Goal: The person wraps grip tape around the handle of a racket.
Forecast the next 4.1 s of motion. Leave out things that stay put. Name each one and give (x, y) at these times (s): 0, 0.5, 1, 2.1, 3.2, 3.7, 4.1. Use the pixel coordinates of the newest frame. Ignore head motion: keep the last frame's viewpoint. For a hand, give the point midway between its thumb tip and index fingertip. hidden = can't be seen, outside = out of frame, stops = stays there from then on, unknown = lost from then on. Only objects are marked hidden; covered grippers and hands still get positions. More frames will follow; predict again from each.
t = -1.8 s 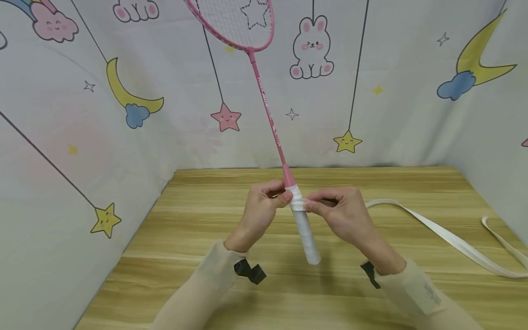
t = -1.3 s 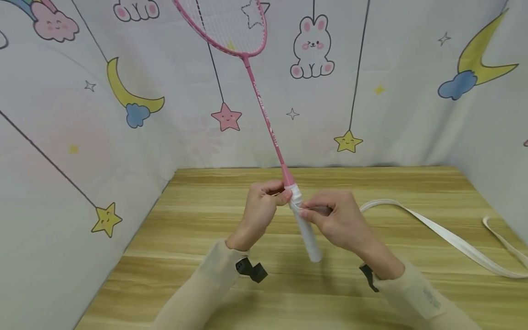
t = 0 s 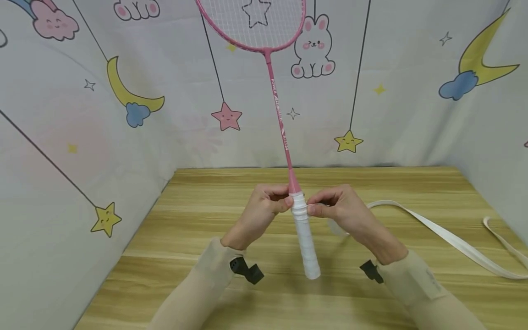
pink badminton racket: (280, 114) (284, 111) (297, 112) (286, 117) (303, 105) (296, 102) (292, 99)
white grip tape strip: (426, 223) (427, 227) (426, 228) (427, 229) (428, 231) stops
left hand: (294, 196) (296, 197) (299, 195) (296, 195) (299, 192) (298, 188) (298, 186)
right hand: (299, 208) (295, 206) (300, 200) (299, 203) (299, 204) (297, 200) (300, 197)

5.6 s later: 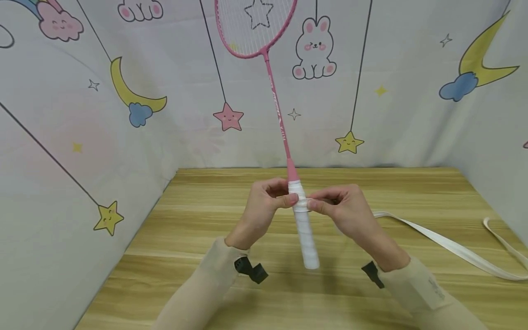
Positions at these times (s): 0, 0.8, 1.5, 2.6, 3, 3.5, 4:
pink badminton racket: (279, 110) (292, 100) (275, 114) (290, 105) (298, 99) (301, 101) (295, 102)
white grip tape strip: (429, 235) (430, 237) (431, 239) (431, 244) stops

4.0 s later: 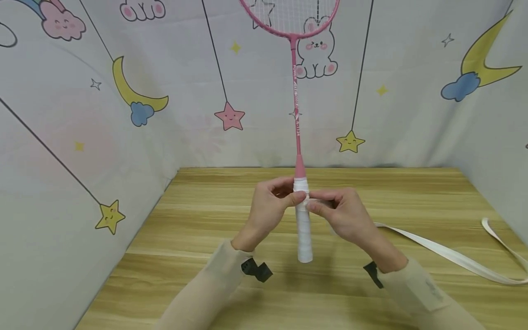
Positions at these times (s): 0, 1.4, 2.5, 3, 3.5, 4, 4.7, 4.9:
white grip tape strip: (431, 246) (435, 247) (433, 254) (432, 255) (434, 256) stops

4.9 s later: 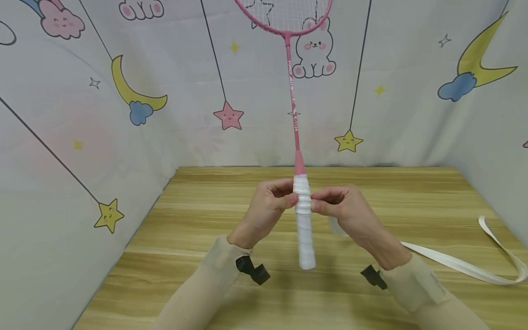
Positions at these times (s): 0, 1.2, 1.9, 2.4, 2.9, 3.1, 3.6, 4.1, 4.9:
pink badminton racket: (293, 97) (289, 101) (271, 110) (273, 113) (279, 110) (282, 107) (283, 105) (294, 100) (304, 98)
white grip tape strip: (434, 255) (433, 261) (434, 262) (435, 262) (439, 263) (438, 263) (440, 266) (441, 270) (434, 268)

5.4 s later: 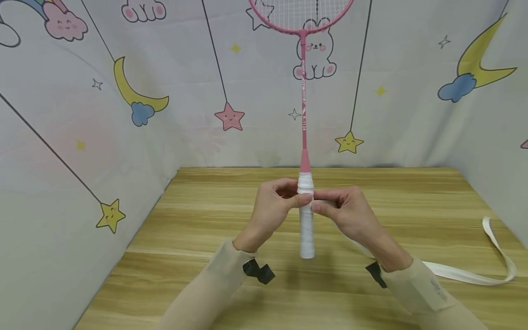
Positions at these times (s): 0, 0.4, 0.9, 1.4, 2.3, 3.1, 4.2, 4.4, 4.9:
pink badminton racket: (304, 95) (299, 97) (288, 95) (287, 97) (296, 95) (301, 94) (294, 95) stops

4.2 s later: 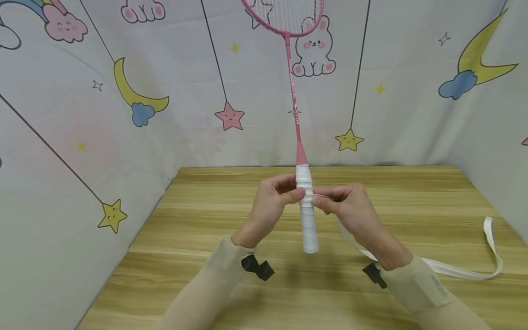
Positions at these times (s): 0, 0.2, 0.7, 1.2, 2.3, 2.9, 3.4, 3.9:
pink badminton racket: (294, 93) (294, 94) (295, 92) (284, 92) (297, 92) (289, 95) (277, 99) (281, 101)
white grip tape strip: (434, 266) (435, 266) (438, 268) (366, 260) stops
right hand: (305, 195) (305, 195) (305, 198) (309, 198) (305, 199) (304, 198) (307, 202) (308, 206)

